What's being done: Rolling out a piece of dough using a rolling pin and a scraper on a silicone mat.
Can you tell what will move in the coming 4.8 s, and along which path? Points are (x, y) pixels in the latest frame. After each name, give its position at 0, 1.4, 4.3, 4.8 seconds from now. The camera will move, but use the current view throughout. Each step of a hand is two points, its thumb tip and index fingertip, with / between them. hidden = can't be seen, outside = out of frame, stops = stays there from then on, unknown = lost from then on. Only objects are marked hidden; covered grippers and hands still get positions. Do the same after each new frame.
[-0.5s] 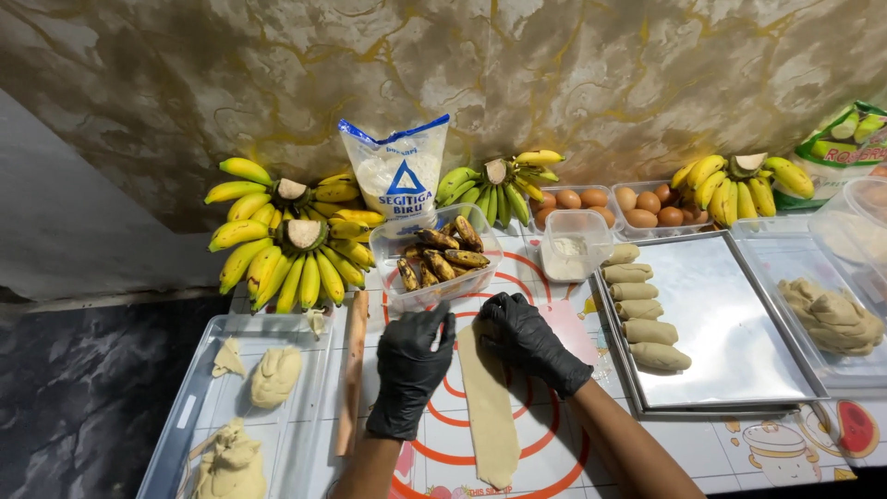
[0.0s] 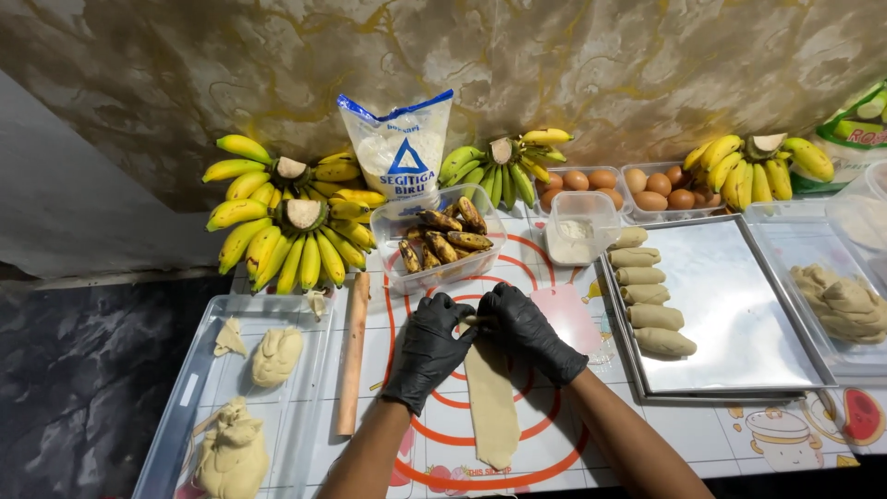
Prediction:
wooden rolling pin: (353, 353) (364, 352) (519, 433) (526, 439)
left hand: (478, 328)/(472, 309) (383, 350)/(359, 331) unknown
right hand: (477, 331)/(482, 309) (511, 289)/(510, 277) (493, 366)/(484, 322) (517, 362)/(513, 315)

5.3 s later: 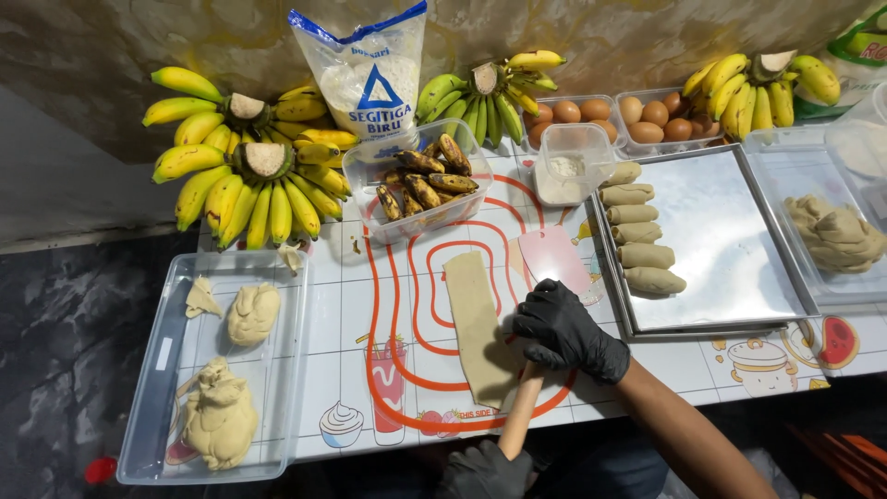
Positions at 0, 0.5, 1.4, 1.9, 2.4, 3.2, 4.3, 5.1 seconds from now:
wooden rolling pin: (528, 388) (476, 355) (490, 414) (569, 316) (549, 300) (534, 239) (604, 288) (604, 278)
left hand: (457, 487)/(446, 458) (437, 355)/(437, 335) (456, 433)/(438, 401) (474, 392)/(444, 334) (522, 451)/(517, 396) (466, 412)/(464, 359) (460, 400)/(455, 350) (396, 233)/(396, 226)
right hand: (520, 360)/(524, 338) (502, 338)/(523, 334) (516, 445)/(510, 402) (587, 365)/(590, 321) (569, 343)/(572, 301) (541, 271)/(540, 234) (594, 332)/(619, 307) (530, 275)/(537, 246)

